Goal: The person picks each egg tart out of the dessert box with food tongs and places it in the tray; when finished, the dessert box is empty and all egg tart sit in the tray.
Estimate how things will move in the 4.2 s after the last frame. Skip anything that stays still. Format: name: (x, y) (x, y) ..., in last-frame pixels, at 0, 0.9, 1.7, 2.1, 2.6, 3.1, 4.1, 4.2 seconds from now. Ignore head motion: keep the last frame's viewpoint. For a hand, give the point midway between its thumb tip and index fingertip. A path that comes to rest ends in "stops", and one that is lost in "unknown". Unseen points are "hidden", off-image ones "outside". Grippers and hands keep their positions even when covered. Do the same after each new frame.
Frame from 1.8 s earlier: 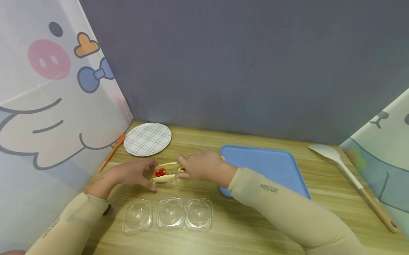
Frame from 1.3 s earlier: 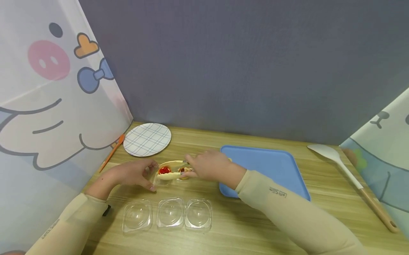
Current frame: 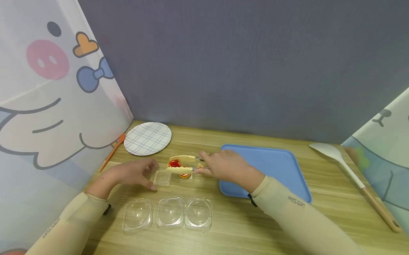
egg tart with red topping: (174, 164) (194, 156) (215, 152) (223, 151) (229, 151) stops
pale yellow food tongs: (194, 164) (213, 157) (234, 154) (242, 154) (248, 154) stops
right hand: (199, 168) (219, 163) (239, 161) (249, 162) (254, 161) stops

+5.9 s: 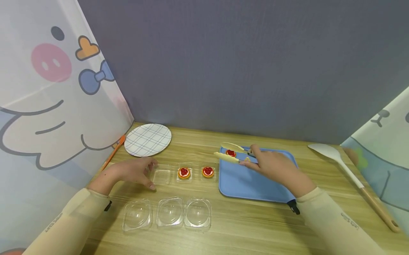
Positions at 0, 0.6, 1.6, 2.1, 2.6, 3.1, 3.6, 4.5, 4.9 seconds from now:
pale yellow food tongs: (243, 156) (233, 157) (210, 167) (205, 168) (202, 168) (202, 168) (199, 168) stops
left hand: (152, 179) (164, 172) (176, 176) stops
right hand: (251, 164) (239, 165) (216, 175) (211, 174) (208, 173) (206, 173) (202, 173) stops

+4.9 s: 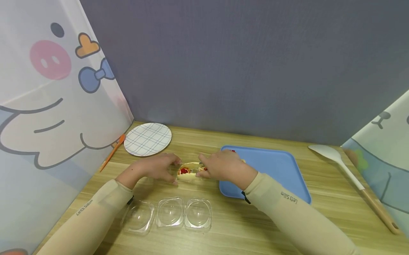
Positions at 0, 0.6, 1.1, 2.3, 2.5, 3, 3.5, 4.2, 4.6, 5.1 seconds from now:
egg tart with red topping: (184, 172) (184, 172) (184, 171) (190, 164) (193, 163) (204, 158) (218, 152) (240, 145) (246, 148) (246, 151)
pale yellow food tongs: (199, 169) (199, 170) (200, 170) (208, 163) (211, 163) (223, 158) (238, 154) (258, 148) (264, 151) (264, 155)
right hand: (202, 174) (202, 174) (203, 174) (214, 169) (217, 169) (228, 165) (243, 161) (265, 156) (269, 157) (269, 161)

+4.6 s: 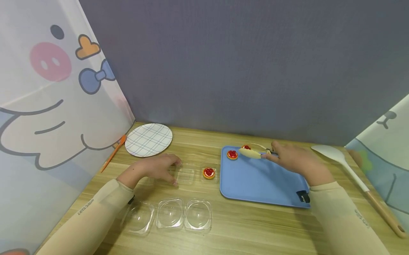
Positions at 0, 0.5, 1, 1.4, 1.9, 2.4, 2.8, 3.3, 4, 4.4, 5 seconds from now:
pale yellow food tongs: (265, 152) (265, 156) (265, 156) (264, 157) (265, 158) (267, 158) (268, 157) (264, 160) (252, 164) (246, 168) (232, 172)
left hand: (177, 178) (176, 178) (176, 178) (177, 178) (177, 177) (177, 177) (177, 177) (179, 170) (195, 168) (200, 172) (203, 174)
right hand: (270, 158) (270, 162) (269, 163) (269, 164) (271, 164) (274, 165) (276, 165) (272, 168) (261, 172) (253, 175) (236, 176)

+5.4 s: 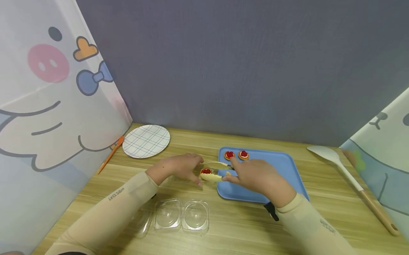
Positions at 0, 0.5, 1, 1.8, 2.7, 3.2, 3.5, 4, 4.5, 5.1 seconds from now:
egg tart with red topping: (206, 173) (206, 173) (206, 173) (206, 173) (205, 172) (213, 166) (223, 163) (235, 165) (239, 165) (239, 165)
pale yellow food tongs: (226, 172) (225, 173) (223, 173) (222, 174) (223, 173) (232, 169) (242, 165) (253, 169) stops
right hand: (230, 178) (228, 178) (224, 177) (224, 178) (226, 177) (236, 174) (248, 173) (257, 175) (259, 175) (261, 177)

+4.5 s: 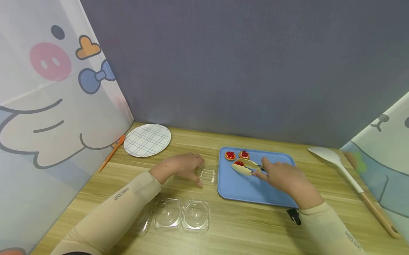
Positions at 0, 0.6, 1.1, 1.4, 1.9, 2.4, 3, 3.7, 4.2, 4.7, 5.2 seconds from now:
pale yellow food tongs: (256, 170) (256, 171) (257, 170) (257, 170) (263, 168) (274, 170) (311, 172) (331, 180) (332, 184) (333, 187) (334, 190)
right hand: (260, 176) (261, 178) (262, 178) (263, 178) (269, 177) (283, 179) (320, 177) (341, 182) unknown

